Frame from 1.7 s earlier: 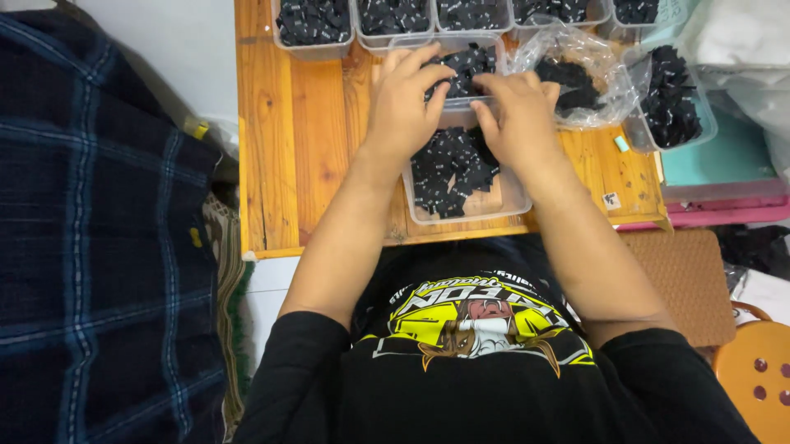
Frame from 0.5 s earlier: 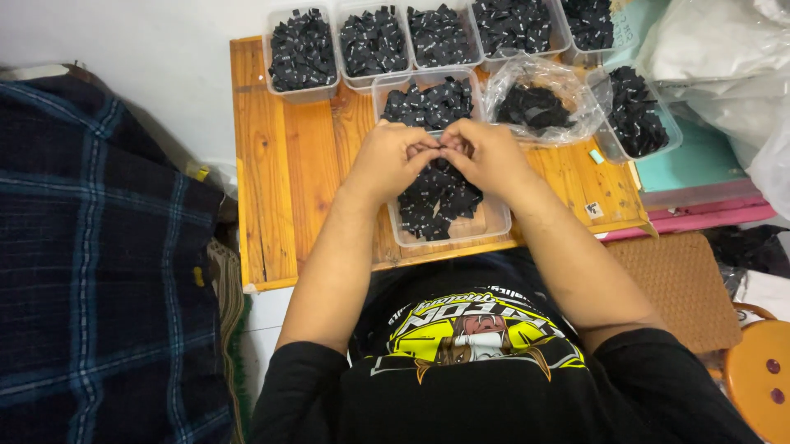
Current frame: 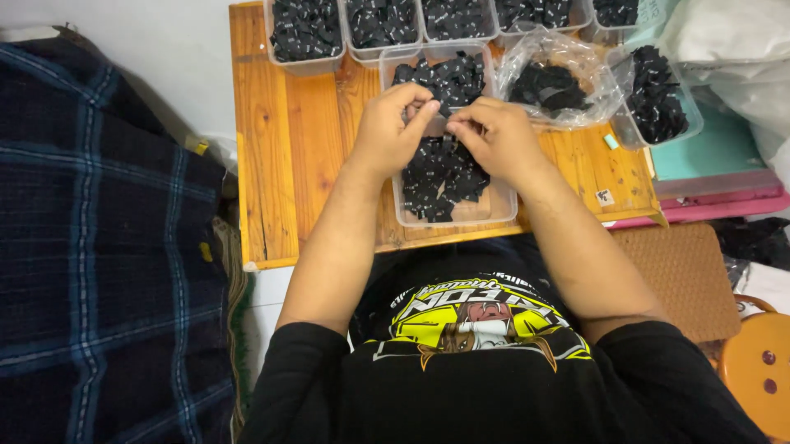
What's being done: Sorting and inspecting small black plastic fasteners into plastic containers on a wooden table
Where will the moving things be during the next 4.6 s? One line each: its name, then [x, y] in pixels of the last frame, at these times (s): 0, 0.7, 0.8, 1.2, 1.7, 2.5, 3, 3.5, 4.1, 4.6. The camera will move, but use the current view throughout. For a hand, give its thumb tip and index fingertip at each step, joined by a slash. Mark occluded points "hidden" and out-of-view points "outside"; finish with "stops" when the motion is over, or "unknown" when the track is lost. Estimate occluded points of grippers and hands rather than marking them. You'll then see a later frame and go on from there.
small black piece with white marking: [434, 105] [431, 86] [430, 84] hidden hidden hidden hidden hidden hidden hidden
small black piece with white marking: hidden hidden hidden [444, 150] [450, 122] [447, 116] [449, 112] [426, 86] hidden hidden
small black piece with white marking: hidden hidden hidden hidden hidden hidden hidden hidden [441, 138] [449, 122]
left hand: [436, 106]/[436, 107] [431, 88]/[434, 94] [430, 88]/[431, 82] [443, 107]/[447, 97] [446, 124]/[455, 118] [441, 116]/[441, 114] [438, 111]/[444, 108] [428, 88]/[426, 88] [436, 111]/[445, 103] [450, 123]/[450, 124]
right hand: [451, 126]/[451, 124] [440, 153]/[441, 135] [441, 165]/[442, 141] [450, 158]/[452, 149] [450, 130]/[451, 127] [446, 130]/[447, 117] [453, 125]/[455, 112] [442, 140]/[450, 131] [446, 144]/[449, 137] [444, 135]/[452, 130]

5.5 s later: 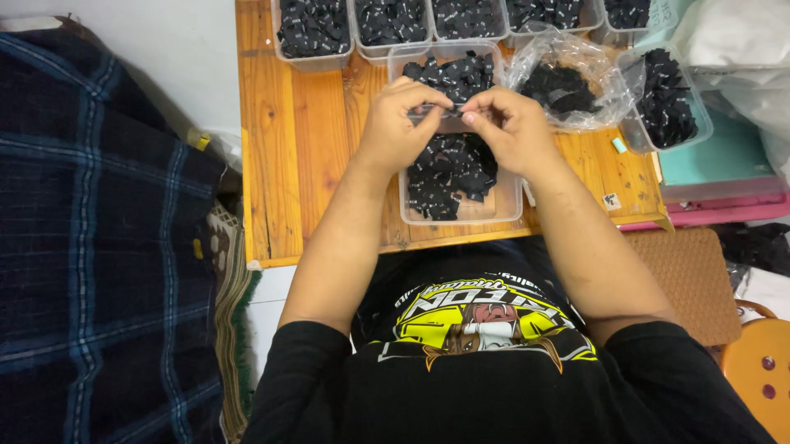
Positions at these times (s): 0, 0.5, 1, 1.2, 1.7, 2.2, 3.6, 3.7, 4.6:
small black piece with white marking: [456, 110] [458, 105] [442, 86] hidden hidden hidden hidden hidden hidden
small black piece with white marking: hidden hidden hidden hidden [457, 115] [444, 105] hidden hidden hidden
small black piece with white marking: hidden hidden hidden hidden hidden hidden [458, 111] [452, 99] [448, 82]
left hand: [441, 106]/[453, 104] [453, 111]/[452, 101] [440, 93]/[444, 86] [450, 101]/[451, 86] [462, 125]/[461, 112] [443, 102]/[452, 105] [453, 115]/[454, 114] [447, 103]/[450, 102] [444, 83]/[448, 81]
right hand: [466, 116]/[465, 114] [463, 117]/[463, 99] [453, 170]/[455, 148] [457, 165]/[459, 158] [459, 127]/[461, 116] [450, 156]/[452, 142] [464, 122]/[462, 99] [462, 125]/[458, 102] [454, 169]/[448, 154]

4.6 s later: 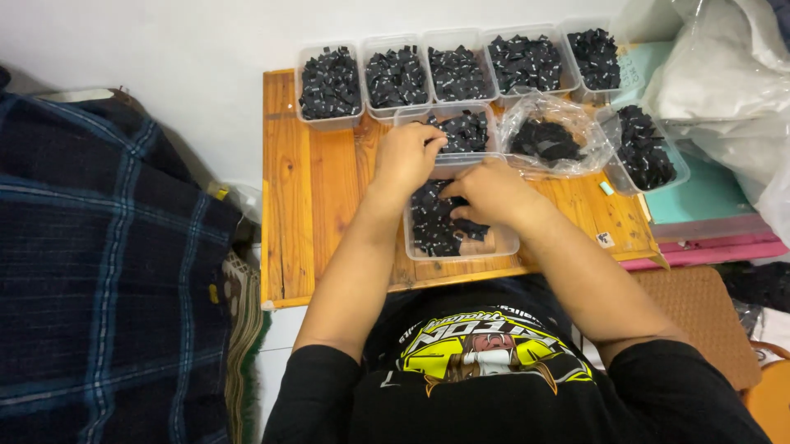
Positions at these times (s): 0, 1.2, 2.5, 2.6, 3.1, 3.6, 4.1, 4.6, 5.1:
small black piece with white marking: hidden [452, 160] [426, 133] [427, 133] hidden hidden hidden hidden hidden
left hand: [441, 139]/[445, 137] [444, 165]/[455, 157] [424, 136]/[427, 131] [422, 135]/[428, 130] [440, 164]/[444, 155] [447, 199]/[446, 177] [440, 185]/[443, 176] [445, 192]/[440, 178] [439, 181]/[441, 171]
right hand: [453, 213]/[447, 199] [454, 171]/[456, 168] [450, 219]/[445, 201] [452, 218]/[450, 207] [451, 215]/[449, 207] [446, 190]/[453, 185] [448, 188]/[454, 182] [445, 190]/[447, 187] [445, 196]/[454, 182]

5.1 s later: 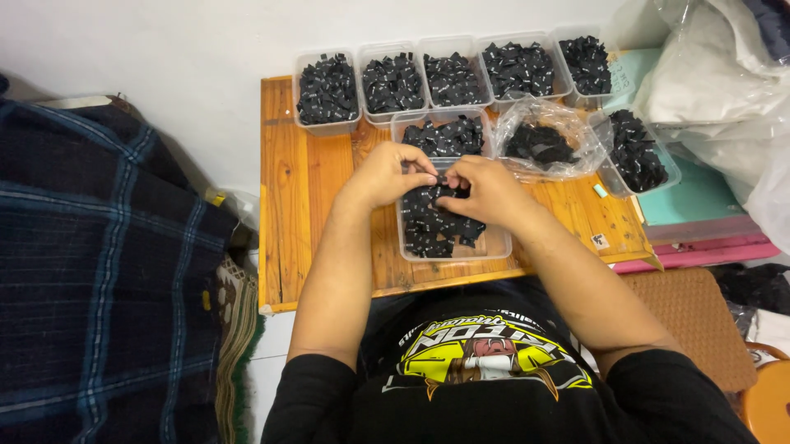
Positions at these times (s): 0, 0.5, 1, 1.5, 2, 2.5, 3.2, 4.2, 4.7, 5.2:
small black piece with white marking: [441, 178] [428, 143] hidden hidden hidden hidden hidden hidden hidden hidden
small black piece with white marking: hidden hidden [442, 199] [448, 174] [447, 176] [448, 172] [449, 178] hidden hidden hidden
small black piece with white marking: hidden hidden hidden hidden hidden hidden hidden [441, 210] [448, 175] [442, 166]
left hand: [436, 184]/[438, 174] [429, 145]/[423, 144] [439, 165]/[443, 146] [447, 181]/[446, 172] [444, 179]/[448, 170] [444, 178]/[451, 167] [446, 180]/[450, 174] [426, 147]/[432, 136] [450, 190]/[444, 166] [438, 167]/[437, 160]
right hand: [443, 200]/[451, 185] [447, 224]/[441, 204] [447, 204]/[444, 198] [451, 180]/[451, 167] [446, 184]/[450, 165] [451, 178]/[461, 166] [448, 184]/[462, 168] [447, 214]/[448, 208] [453, 174]/[451, 168] [452, 172]/[450, 162]

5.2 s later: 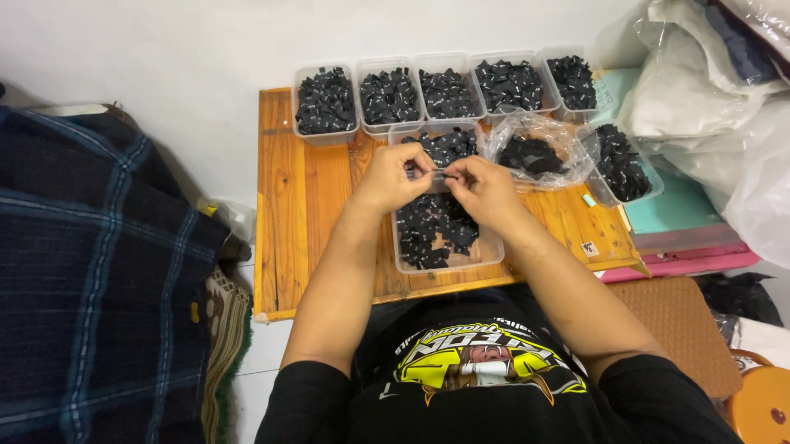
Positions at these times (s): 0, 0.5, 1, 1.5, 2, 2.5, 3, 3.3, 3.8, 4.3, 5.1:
small black piece with white marking: [439, 175] [450, 177] [432, 157] [424, 146] hidden hidden hidden hidden hidden hidden hidden
small black piece with white marking: hidden hidden hidden hidden hidden hidden hidden [443, 183] [440, 173] [441, 175] [424, 148]
left hand: [436, 176]/[435, 169] [447, 188]/[445, 175] [432, 163]/[433, 156] [419, 150]/[425, 146] [435, 170]/[435, 161] [438, 170]/[437, 166] [430, 169]/[437, 168] [442, 188]/[439, 178] [441, 178]/[439, 173] [437, 178]/[438, 173] [421, 156]/[421, 153]
right hand: [449, 182]/[447, 171] [452, 181]/[453, 162] [442, 194]/[439, 179] [435, 200]/[431, 195] [443, 194]/[443, 178] [440, 199]/[451, 182] [439, 218]/[439, 212] [439, 190]/[438, 189] [445, 176]/[441, 177] [441, 182]/[443, 185] [429, 208]/[443, 201]

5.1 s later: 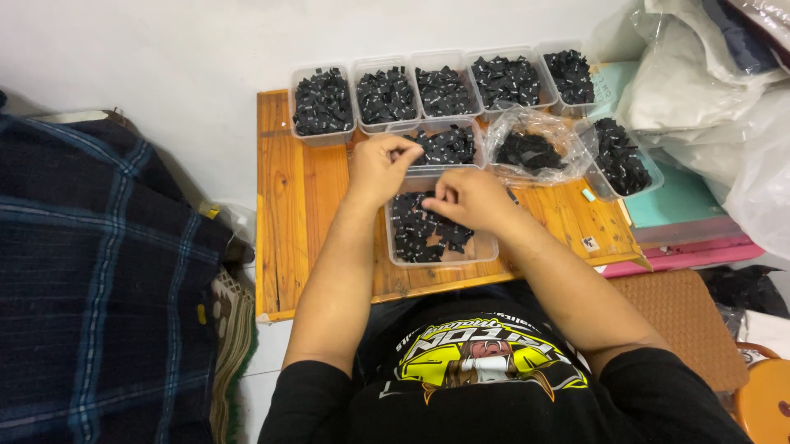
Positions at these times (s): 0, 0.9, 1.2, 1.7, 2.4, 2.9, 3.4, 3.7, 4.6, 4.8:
small black piece with white marking: hidden [437, 175] [435, 175] [427, 153] hidden hidden hidden hidden hidden hidden
small black piece with white marking: hidden hidden hidden hidden [429, 178] [439, 181] [438, 173] [412, 142] hidden hidden
left hand: [419, 155]/[418, 152] [435, 177]/[433, 169] [435, 179]/[434, 170] [422, 157]/[431, 152] [428, 175]/[432, 170] [440, 191]/[434, 174] [433, 178]/[434, 170] [410, 152]/[415, 139] [435, 189]/[433, 176] [434, 187]/[433, 179]
right hand: [427, 206]/[441, 199] [435, 191]/[437, 185] [441, 177]/[438, 171] [435, 188]/[434, 183] [435, 187]/[431, 180] [442, 178]/[441, 169] [440, 178]/[445, 166] [429, 216]/[428, 200] [437, 192]/[438, 179] [440, 184]/[444, 172]

